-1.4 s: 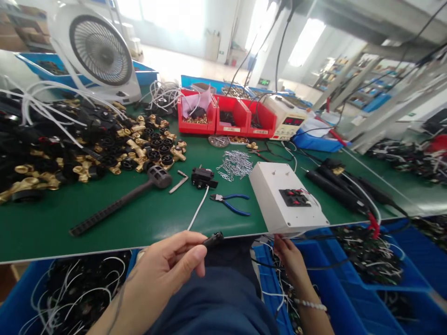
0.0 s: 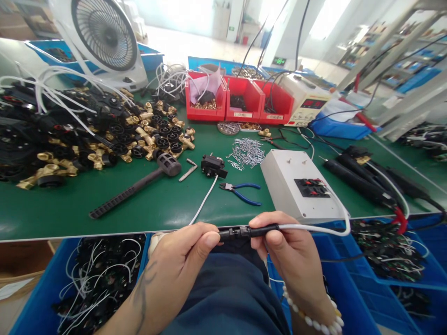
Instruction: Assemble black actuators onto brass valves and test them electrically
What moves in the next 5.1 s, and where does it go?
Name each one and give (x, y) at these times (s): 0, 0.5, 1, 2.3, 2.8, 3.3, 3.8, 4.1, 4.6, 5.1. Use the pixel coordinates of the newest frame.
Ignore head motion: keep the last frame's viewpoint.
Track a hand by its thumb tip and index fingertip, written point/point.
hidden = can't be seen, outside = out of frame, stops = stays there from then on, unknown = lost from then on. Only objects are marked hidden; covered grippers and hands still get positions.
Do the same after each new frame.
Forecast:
black actuator with white cable: (213, 167) (213, 167) (213, 167) (247, 217) (237, 213) (229, 215) (232, 212) (209, 204) (208, 202) (205, 200)
white test lead with black connector: (328, 231) (335, 267) (341, 253) stops
left hand: (216, 229)/(222, 249) (232, 290)/(234, 294) (205, 189)/(209, 192) (218, 214)/(226, 214) (237, 263)/(214, 200) (222, 242)/(212, 197) (203, 212)/(206, 208) (198, 188)/(203, 192) (34, 153)/(11, 145) (107, 177)/(83, 160)
right hand: (265, 229)/(250, 225) (259, 307)/(242, 314) (326, 180)/(311, 176) unknown

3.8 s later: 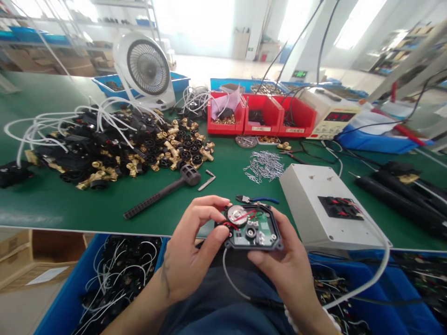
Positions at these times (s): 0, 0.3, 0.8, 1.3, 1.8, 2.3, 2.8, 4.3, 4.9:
black actuator with white cable: (250, 226) (225, 216) (224, 213) (222, 212) (222, 212) (222, 212) (222, 212) (220, 197) (228, 204)
brass valve with black collar: hidden hidden hidden (135, 182) (131, 196) (252, 246) (253, 255) (253, 239) (235, 242)
left hand: (222, 223)/(224, 219) (216, 199)/(220, 204) (91, 163)/(78, 156) (138, 184)/(122, 168) (146, 198)/(132, 185) (248, 256)/(245, 214) (267, 277)/(260, 236) (227, 209)/(219, 190) (220, 203)/(225, 179)
right hand: (241, 241)/(249, 204) (233, 214)/(233, 203) (235, 231)/(234, 219) (231, 228)/(234, 216) (234, 234)/(231, 222) (261, 225)/(233, 214) (266, 220)/(231, 249) (263, 246)/(243, 223) (244, 240)/(229, 223)

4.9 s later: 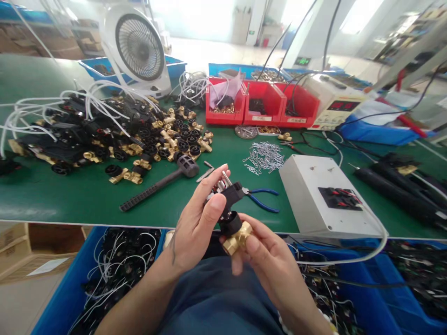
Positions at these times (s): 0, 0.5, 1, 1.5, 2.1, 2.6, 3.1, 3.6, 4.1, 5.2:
black actuator with white cable: (229, 195) (230, 197) (235, 194) (251, 203) (223, 193) (225, 195) (227, 199) (232, 203) (231, 204) (217, 193)
brass valve with black collar: (235, 234) (239, 227) (246, 225) (263, 239) (229, 210) (231, 213) (236, 224) (241, 235) (241, 236) (226, 206)
silver retaining clip: hidden hidden hidden hidden hidden (247, 167) (251, 188) (239, 210) (237, 215) (222, 194)
left hand: (220, 193)/(226, 169) (237, 215)/(224, 167) (245, 231)/(229, 186) (260, 241)/(242, 197) (228, 214)/(219, 188) (229, 216)/(220, 187) (235, 227)/(223, 187) (242, 238)/(228, 190) (241, 238)/(226, 191) (229, 210)/(218, 181)
right hand: (245, 232)/(230, 214) (245, 222)/(232, 207) (281, 207)/(252, 192) (289, 183)/(256, 187) (255, 171)/(253, 171) (247, 168)/(244, 169) (260, 183)/(253, 182) (252, 202)/(243, 209) (254, 206)/(244, 215) (207, 180)/(202, 165)

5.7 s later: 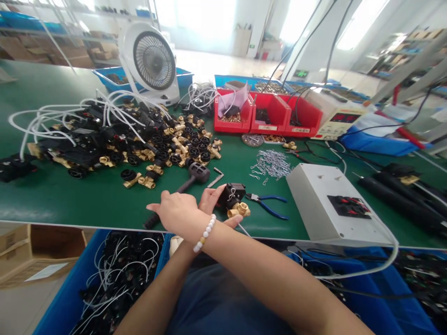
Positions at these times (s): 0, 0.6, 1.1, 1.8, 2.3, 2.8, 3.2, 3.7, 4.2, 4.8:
brass valve with black collar: (238, 209) (242, 214) (242, 217) stops
silver retaining clip: (233, 194) (239, 197) (239, 202) (240, 202) (237, 205) (239, 204) (240, 204) (240, 204) (237, 205) (241, 205)
dark gray mallet: (182, 191) (273, 166) (284, 193) (356, 166) (274, 205) (304, 195) (317, 193) (329, 185) (279, 206) (294, 195)
right hand: (142, 205)/(163, 204) (270, 206)/(254, 195) (306, 210)/(306, 229) (340, 196)/(330, 229) (307, 215)/(320, 242) (320, 210)/(325, 240) (328, 210)/(332, 241) (324, 209)/(326, 238) (302, 218)/(322, 239) (303, 214)/(320, 241)

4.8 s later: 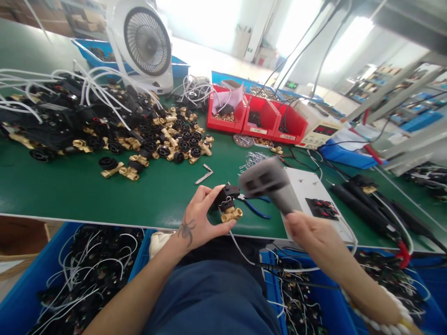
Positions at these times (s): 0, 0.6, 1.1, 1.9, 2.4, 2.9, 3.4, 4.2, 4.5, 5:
dark gray mallet: (278, 195) (237, 176) (258, 178) (276, 207) (332, 193) (261, 210) (274, 205) (251, 188) (311, 182) (284, 203)
left hand: (231, 218)/(226, 186) (236, 220)/(228, 201) (235, 217)/(228, 203) (234, 217)/(226, 204) (234, 217)/(225, 205) (236, 219)/(226, 206) (235, 219)/(225, 205) (236, 220)/(228, 203) (236, 220)/(227, 205) (236, 219)/(225, 205)
right hand: (286, 213)/(297, 239) (236, 200)/(238, 200) (257, 196)/(259, 202) (283, 218)/(292, 232) (299, 209)/(298, 225) (275, 219)/(292, 236) (262, 218)/(276, 230) (237, 203)/(234, 203) (296, 199)/(282, 205) (286, 214)/(291, 230)

